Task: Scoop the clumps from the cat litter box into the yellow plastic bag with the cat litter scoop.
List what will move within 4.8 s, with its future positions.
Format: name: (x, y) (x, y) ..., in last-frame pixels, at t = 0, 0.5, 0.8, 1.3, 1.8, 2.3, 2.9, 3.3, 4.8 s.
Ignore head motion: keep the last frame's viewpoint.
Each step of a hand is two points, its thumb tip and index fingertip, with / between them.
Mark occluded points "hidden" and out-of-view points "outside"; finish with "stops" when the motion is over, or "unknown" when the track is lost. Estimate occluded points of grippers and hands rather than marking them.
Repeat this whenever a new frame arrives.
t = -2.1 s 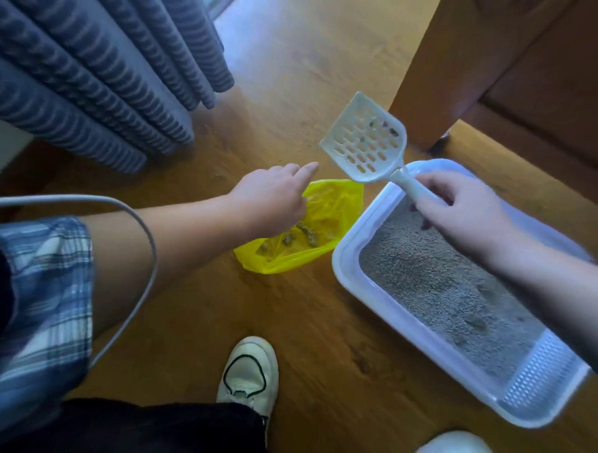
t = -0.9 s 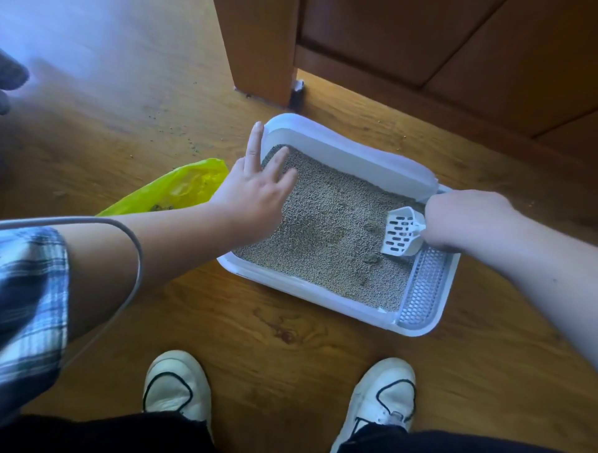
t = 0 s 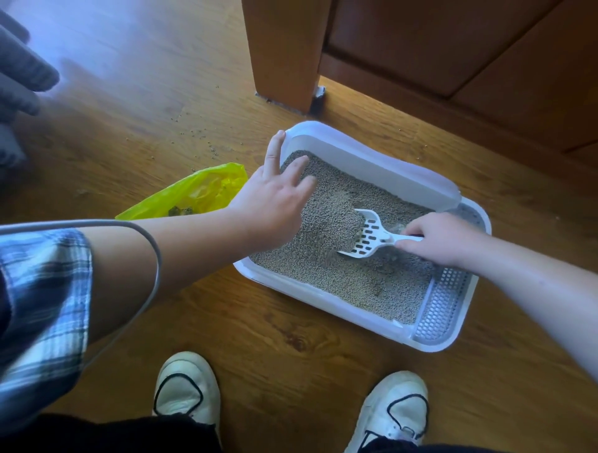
white slotted litter scoop: (374, 236) (359, 229) (362, 225) (364, 222) (360, 182) (216, 183) (215, 139) (354, 135) (345, 193)
left hand: (288, 206)/(298, 181) (288, 205)/(299, 182) (286, 207)/(299, 180) (286, 207)/(299, 183) (280, 174)/(296, 161) (140, 190)/(158, 169) (143, 190)/(158, 165) (271, 176)/(286, 142) (282, 204)/(303, 174)
right hand: (394, 241)/(403, 252) (392, 247)/(390, 252) (397, 245)/(393, 250) (398, 244)/(393, 247) (401, 211)/(391, 216) (268, 201)/(258, 192) (271, 167)/(264, 166) (385, 167)/(409, 184) (365, 214)/(379, 218)

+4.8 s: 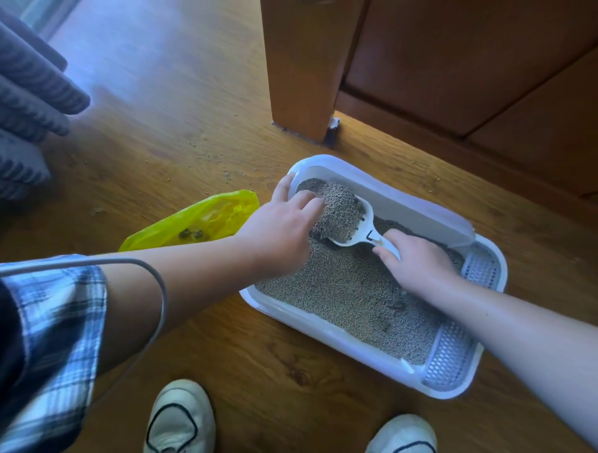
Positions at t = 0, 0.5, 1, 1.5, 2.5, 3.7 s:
white slotted litter scoop: (355, 224) (371, 236) (373, 237) (376, 235) (185, 227) (375, 184)
left hand: (291, 234)/(314, 205) (295, 234)/(317, 195) (294, 234)/(316, 194) (296, 233)/(318, 192) (112, 213)/(112, 170) (401, 235)/(398, 246)
right hand: (375, 246)/(389, 251) (396, 261)/(410, 268) (400, 264)/(408, 268) (402, 265)/(411, 267) (244, 238)/(248, 238) (379, 252)/(374, 239)

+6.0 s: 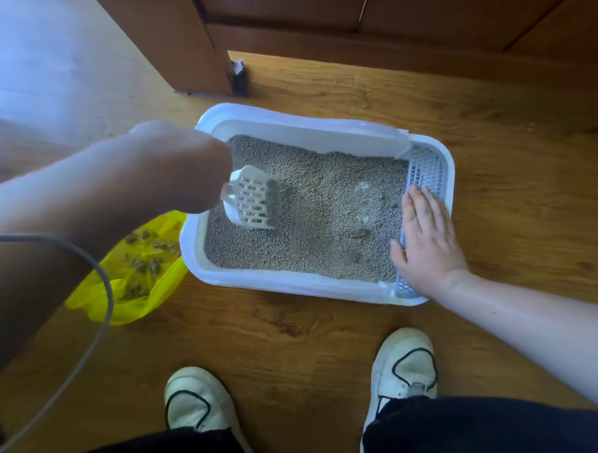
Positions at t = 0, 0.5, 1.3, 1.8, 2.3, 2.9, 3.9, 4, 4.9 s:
white slotted litter scoop: hidden hidden (316, 227) (360, 229) (368, 230) (333, 227) (362, 231) (370, 231) (377, 234)
right hand: (394, 239)/(410, 196) (394, 242)/(410, 200) (395, 240)/(408, 197) (409, 232)/(408, 195) (415, 233)/(407, 197) (415, 231)/(408, 199) (437, 233)/(416, 189) (442, 237)/(421, 187) (457, 237)/(436, 193)

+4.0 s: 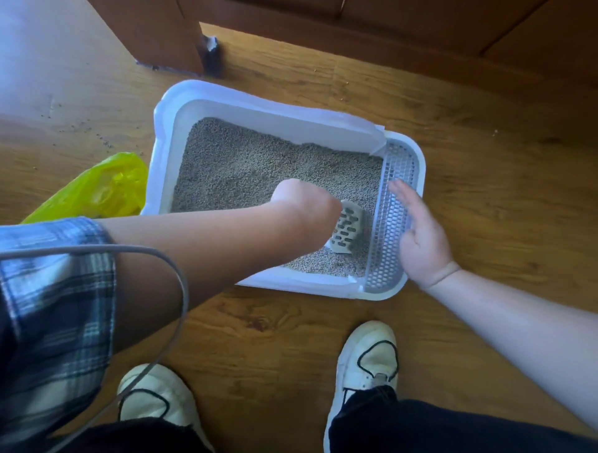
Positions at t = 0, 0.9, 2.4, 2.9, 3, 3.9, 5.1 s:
white slotted litter scoop: (342, 226) (349, 229) (265, 185) (97, 204) (33, 212) outside (306, 244)
left hand: (308, 211)/(308, 218) (322, 224)/(336, 213) (214, 202)/(230, 165) (44, 246)/(52, 208) outside outside (275, 223)/(280, 232)
right hand: (411, 234)/(394, 184) (425, 235)/(407, 191) (362, 218)/(370, 177) (211, 215)/(189, 161) (192, 216)/(166, 160) (187, 231)/(139, 194) (381, 230)/(376, 194)

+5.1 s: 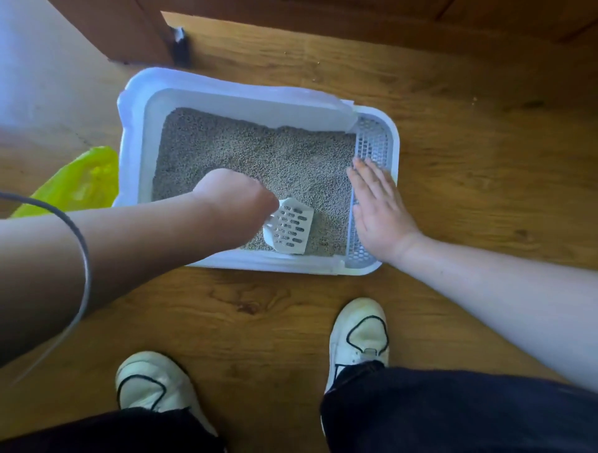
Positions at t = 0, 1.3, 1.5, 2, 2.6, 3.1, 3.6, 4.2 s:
white slotted litter scoop: (282, 223) (301, 197) (274, 186) (263, 185) (115, 129) outside outside (40, 134)
left hand: (249, 204)/(256, 213) (274, 204)/(276, 198) (244, 199)/(243, 191) (232, 196)/(233, 184) (77, 172)/(70, 151) outside outside (37, 199)/(3, 174)
right hand: (358, 205)/(352, 170) (360, 198)/(352, 163) (360, 186)/(358, 150) (352, 186)/(355, 147) (228, 169)/(213, 125) (131, 209)/(105, 175) (135, 208)/(111, 177) (200, 176)/(178, 136)

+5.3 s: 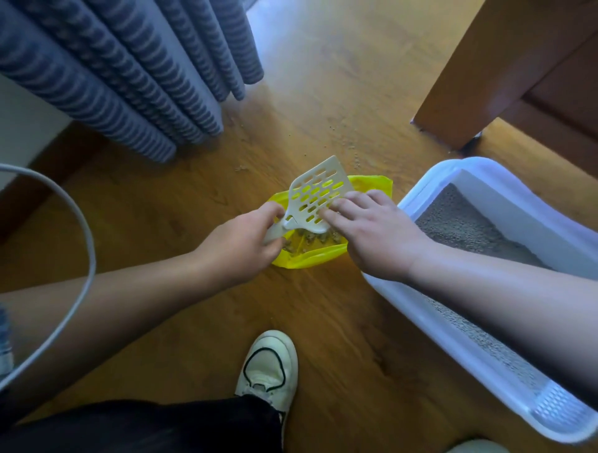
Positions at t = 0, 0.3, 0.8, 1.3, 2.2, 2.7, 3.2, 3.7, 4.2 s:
white slotted litter scoop: (306, 205) (328, 191) (520, 274) (536, 286) (569, 305) (522, 276) (518, 267) (539, 262) (494, 286)
left hand: (285, 236)/(285, 217) (296, 220)/(299, 198) (482, 266)/(501, 252) (520, 265)/(509, 265) (547, 281)/(539, 287) (486, 265)/(491, 260) (475, 263)/(477, 255) (496, 252)/(498, 243) (459, 276)/(462, 266)
right hand: (356, 237)/(331, 216) (409, 202)/(380, 173) outside outside outside outside outside outside (582, 322)/(577, 287)

